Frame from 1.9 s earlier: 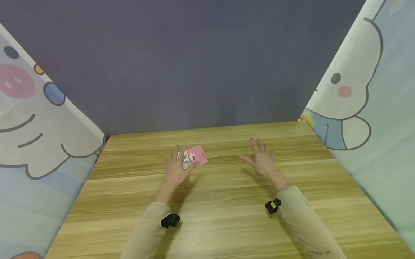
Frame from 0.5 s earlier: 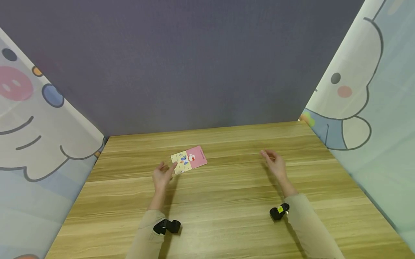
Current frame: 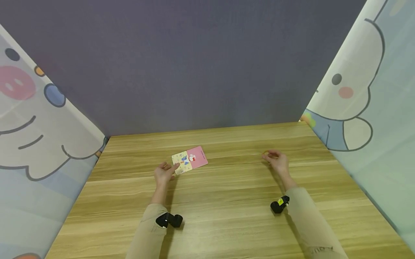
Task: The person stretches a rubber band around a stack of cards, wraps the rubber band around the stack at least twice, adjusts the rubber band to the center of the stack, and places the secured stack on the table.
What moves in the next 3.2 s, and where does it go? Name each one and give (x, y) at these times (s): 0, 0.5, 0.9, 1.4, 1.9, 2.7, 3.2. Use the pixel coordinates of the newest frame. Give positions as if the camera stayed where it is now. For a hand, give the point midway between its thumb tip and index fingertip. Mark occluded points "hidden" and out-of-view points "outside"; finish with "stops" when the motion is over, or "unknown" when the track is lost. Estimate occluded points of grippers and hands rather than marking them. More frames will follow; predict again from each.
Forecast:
left hand: (169, 166) (172, 166) (175, 167) (177, 168) (179, 169) (179, 170) (177, 166)

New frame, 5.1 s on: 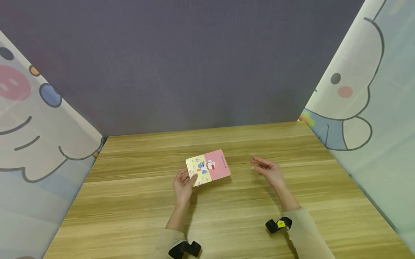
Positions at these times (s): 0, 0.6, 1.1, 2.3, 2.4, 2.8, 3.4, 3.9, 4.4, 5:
pink and yellow card stack: (207, 168) (210, 168) (211, 168) (216, 166) (218, 167) (221, 173) (223, 183) (224, 184) (222, 187) (220, 186)
orange rubber band: (255, 165) (258, 167) (252, 171) (243, 168) (242, 168) (240, 177) (237, 172) (239, 167) (233, 166) (232, 175)
left hand: (191, 175) (193, 175) (194, 176) (198, 171) (199, 171) (203, 175) (206, 181) (205, 181) (204, 182) (201, 183)
right hand: (254, 163) (248, 169) (242, 172) (231, 165) (231, 165) (231, 165) (234, 153) (232, 144) (231, 156) (229, 170)

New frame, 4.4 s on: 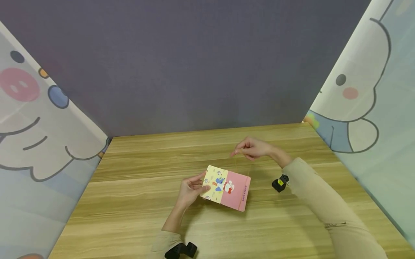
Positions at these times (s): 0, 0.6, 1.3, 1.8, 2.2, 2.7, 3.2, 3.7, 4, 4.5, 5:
pink and yellow card stack: (225, 188) (223, 187) (220, 183) (218, 178) (216, 174) (215, 172) (215, 169) (213, 165) (214, 163) stops
orange rubber band: (236, 168) (235, 176) (236, 183) (235, 178) (234, 174) (231, 170) (229, 163) (225, 161) stops
left hand: (207, 183) (204, 183) (201, 182) (198, 178) (196, 177) (193, 176) (194, 172) (194, 169) (194, 167) (196, 165) (198, 166)
right hand: (234, 157) (232, 171) (233, 176) (233, 180) (230, 180) (228, 183) (230, 177) (237, 165) (236, 170) (235, 173) (228, 177)

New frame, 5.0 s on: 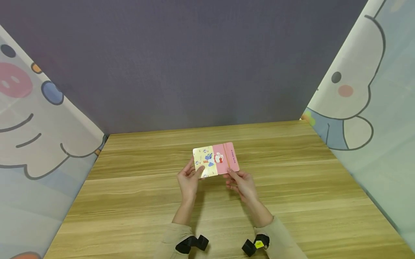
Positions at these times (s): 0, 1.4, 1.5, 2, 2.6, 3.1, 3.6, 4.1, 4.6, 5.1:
pink and yellow card stack: (215, 160) (215, 162) (215, 162) (216, 163) (217, 163) (219, 166) (221, 167) (223, 169) stops
orange rubber band: (227, 158) (226, 159) (226, 159) (227, 161) (229, 162) (230, 164) (233, 166) stops
left hand: (197, 163) (196, 166) (196, 166) (197, 166) (199, 166) (199, 167) (201, 170) (204, 169) stops
right hand: (227, 174) (230, 175) (229, 175) (230, 176) (239, 175) (243, 161) (237, 153) (232, 156) (231, 151) (226, 154)

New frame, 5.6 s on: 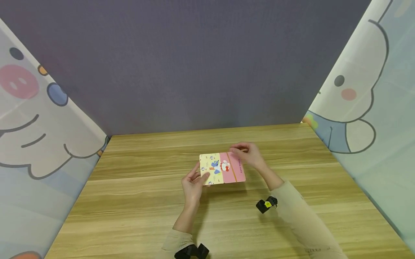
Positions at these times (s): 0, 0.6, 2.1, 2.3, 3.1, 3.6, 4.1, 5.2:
pink and yellow card stack: (222, 168) (217, 164) (216, 162) (220, 163) (219, 162) (219, 162) (221, 163) (223, 166)
orange rubber band: (232, 167) (227, 163) (227, 160) (228, 162) (226, 160) (226, 160) (227, 162) (229, 165)
right hand: (232, 150) (244, 154) (230, 178) (225, 180) (223, 179) (226, 179) (220, 181) (233, 163)

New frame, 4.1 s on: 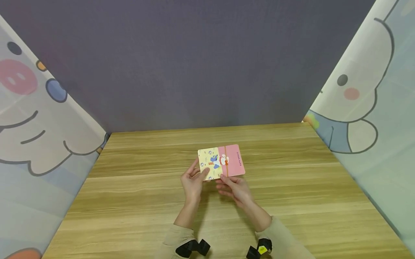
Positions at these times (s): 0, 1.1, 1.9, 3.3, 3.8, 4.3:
pink and yellow card stack: (221, 162) (222, 165) (223, 166) (225, 167) (226, 168) (229, 169)
orange rubber band: (227, 161) (229, 164) (229, 166) (229, 166) (230, 168) (231, 170)
left hand: (202, 165) (203, 167) (205, 168) (207, 168) (208, 170) (210, 170)
right hand: (220, 180) (233, 162) (229, 150) (228, 152) (227, 155) (227, 156)

